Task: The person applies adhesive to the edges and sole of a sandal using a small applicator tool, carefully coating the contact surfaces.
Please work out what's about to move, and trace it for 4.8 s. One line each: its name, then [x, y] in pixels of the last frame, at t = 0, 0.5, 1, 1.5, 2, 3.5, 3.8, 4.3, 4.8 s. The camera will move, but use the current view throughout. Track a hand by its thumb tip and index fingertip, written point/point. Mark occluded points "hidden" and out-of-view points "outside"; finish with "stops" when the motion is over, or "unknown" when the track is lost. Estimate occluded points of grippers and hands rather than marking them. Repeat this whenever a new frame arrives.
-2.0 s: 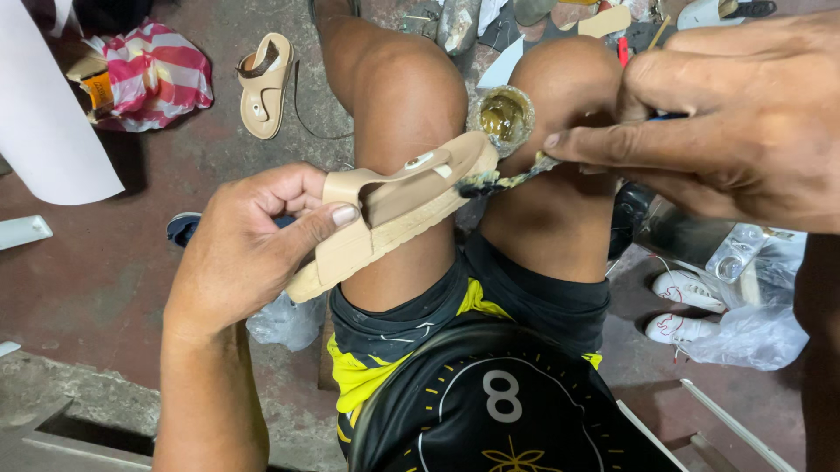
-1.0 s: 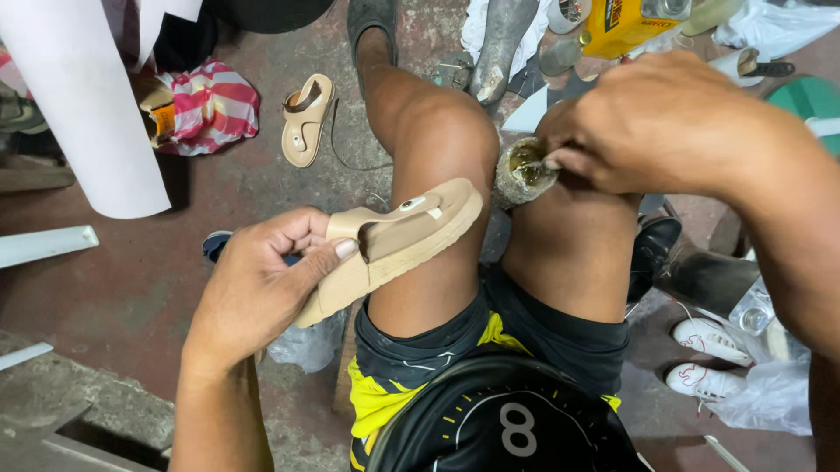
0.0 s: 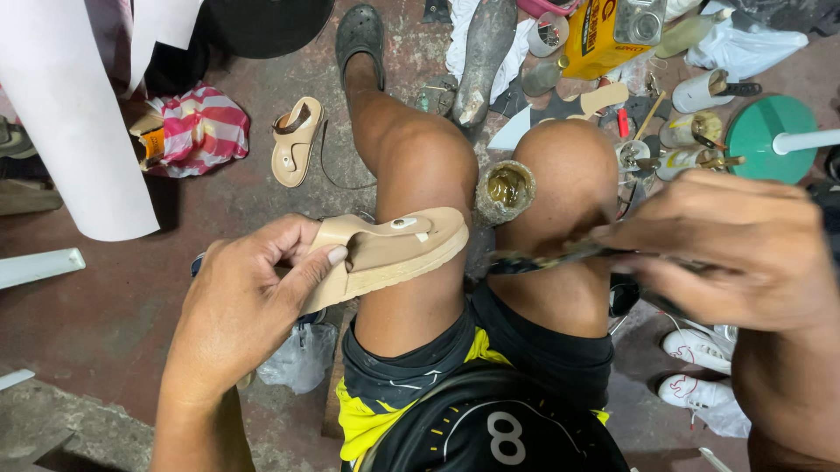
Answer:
beige thong sandal: [381, 257] [387, 253] [388, 252] [384, 252] [379, 247] [366, 248] [376, 247] [358, 240] [360, 243]
glue-crusted toothbrush applicator: [577, 252] [470, 277] [484, 265] [503, 258] [519, 245] [493, 262] [477, 271] [493, 263] [435, 288]
left hand: [338, 250]/[331, 243] [345, 253]/[338, 240] [340, 251]/[333, 241] [338, 249]/[331, 236] [328, 242]/[325, 228] [318, 236]/[319, 227] [323, 236]/[324, 225] [316, 227]/[320, 215] [322, 230]/[320, 217]
right hand: [635, 261]/[626, 232] [507, 290]/[487, 274] [541, 281]/[497, 259] [548, 269]/[515, 249] [564, 254]/[535, 234] [520, 266]/[514, 241] [518, 275]/[492, 260] [525, 276]/[517, 246] [469, 296]/[449, 280]

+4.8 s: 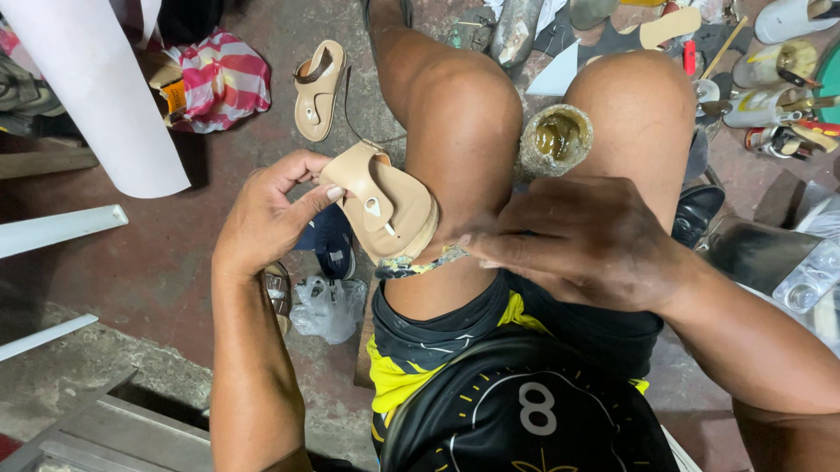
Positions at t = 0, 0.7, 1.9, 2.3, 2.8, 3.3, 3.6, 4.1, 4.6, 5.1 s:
beige thong sandal: [381, 205] [381, 206] [383, 220] [378, 200] [385, 156] [395, 156] [397, 156] [387, 159] [385, 179] [358, 170]
glue-crusted toothbrush applicator: [457, 253] [486, 226] [540, 221] [528, 255] [509, 207] [516, 205] [518, 219] [530, 261] [545, 242] [704, 167]
left hand: [340, 190]/[338, 176] [341, 189]/[339, 175] [363, 219]/[352, 210] [380, 240]/[348, 212] [386, 192]/[355, 174] [390, 176]/[364, 157] [384, 168]/[363, 152] [372, 173]/[352, 158] [375, 218]/[347, 182] [343, 195]/[318, 182]
right hand: [494, 262]/[472, 245] [531, 230]/[503, 210] [571, 243]/[565, 204] [568, 305]/[556, 241] [540, 260]/[539, 200] [543, 257]/[538, 201] [543, 274]/[538, 217] [567, 305]/[567, 251] [588, 284]/[570, 239] [732, 222]/[743, 185]

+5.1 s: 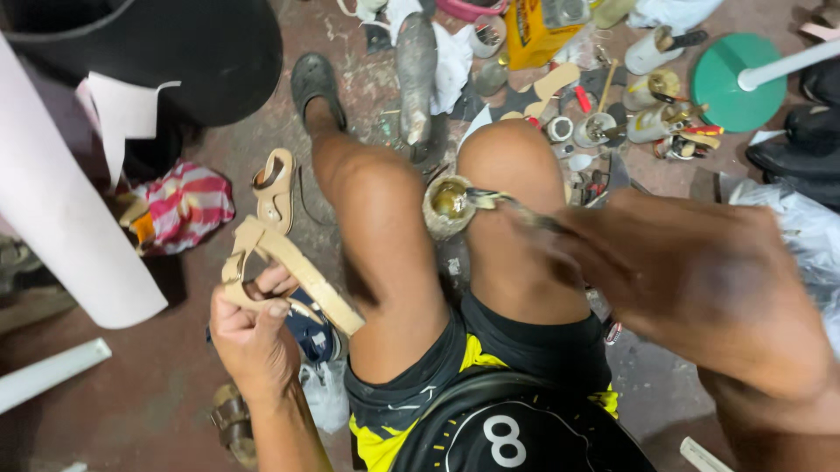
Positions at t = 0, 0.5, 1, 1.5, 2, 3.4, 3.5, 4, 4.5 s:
beige thong sandal: [291, 273] [290, 266] [292, 233] [292, 230] [302, 238] [297, 265] [299, 267] [304, 256] [292, 258]
glue-crusted toothbrush applicator: [541, 220] [462, 197] [541, 284] [433, 275] [420, 267] [300, 198] [302, 200] [318, 197] [309, 210]
left hand: [279, 299]/[259, 291] [277, 289]/[260, 272] [267, 251]/[263, 246] [275, 253]/[261, 234] [298, 263]/[272, 256] [291, 284]/[266, 278] [293, 280]/[269, 273] [288, 263]/[279, 254] [275, 260]/[273, 254]
right hand: [573, 258]/[571, 228] [472, 199]/[500, 183] [571, 279]/[547, 260] [475, 305]/[453, 271] [463, 297]/[436, 265] [317, 256]/[319, 250] [323, 257]/[321, 248] [343, 268]/[323, 227] [341, 294]/[301, 221]

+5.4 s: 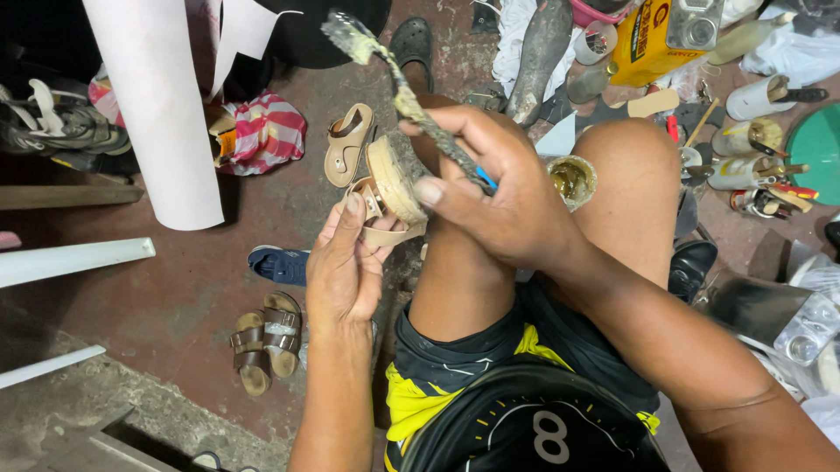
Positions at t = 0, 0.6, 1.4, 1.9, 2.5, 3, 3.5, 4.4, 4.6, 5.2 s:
beige thong sandal: [391, 187] [381, 201] [391, 203] [391, 201] [402, 206] [401, 212] [423, 202] [420, 192] [423, 184] [465, 180]
glue-crusted toothbrush applicator: [411, 105] [437, 108] [464, 189] [485, 202] [503, 181] [601, 184] [695, 236] [770, 223] [755, 230] [637, 227]
left hand: [351, 204]/[366, 192] [345, 222]/[360, 199] [351, 227]/[358, 212] [352, 225]/[360, 208] [360, 227]/[373, 211] [360, 228]/[373, 213] [383, 218]/[395, 199] [380, 214]/[389, 188] [379, 208]/[388, 182] [421, 213]/[425, 182]
right hand: [424, 185]/[415, 126] [478, 166]/[455, 126] [498, 234]/[484, 183] [515, 259]/[502, 210] [531, 228]/[541, 174] [605, 206]/[620, 207] [741, 236]/[706, 211] [816, 263]/[817, 230] [788, 271]/[785, 245] [666, 280]/[687, 243]

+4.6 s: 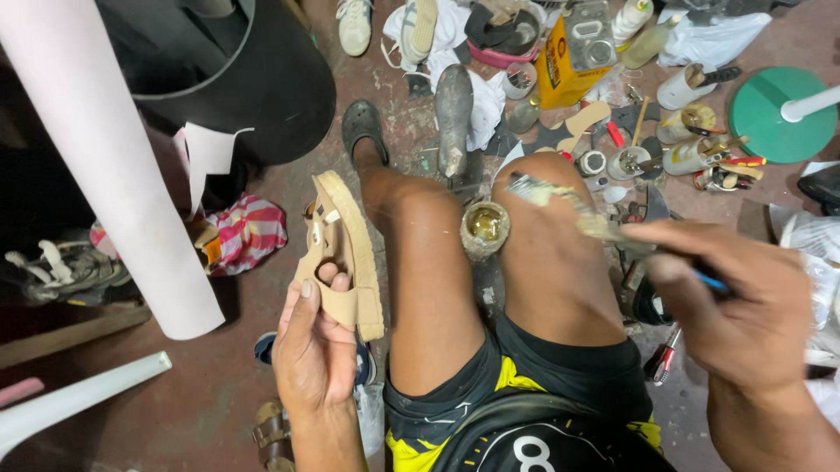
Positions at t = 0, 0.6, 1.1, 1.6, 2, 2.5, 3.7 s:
beige thong sandal: [344, 257] [369, 248] [381, 256] [299, 269] [312, 253] [429, 234] [638, 33]
glue-crusted toothbrush applicator: [613, 233] [498, 259] [476, 230] [634, 160] [617, 178] [516, 163] [722, 34]
left hand: [305, 288]/[313, 262] [331, 286]/[336, 258] [341, 292]/[345, 268] [258, 308]/[267, 280] [275, 299]/[284, 273] [418, 269]/[411, 268] [501, 280]/[465, 202]
right hand: [647, 264]/[642, 240] [542, 297]/[536, 264] [511, 271]/[504, 234] [659, 189]/[612, 173] [613, 201]/[584, 216] [495, 246]/[489, 196] [675, 54]/[695, 54]

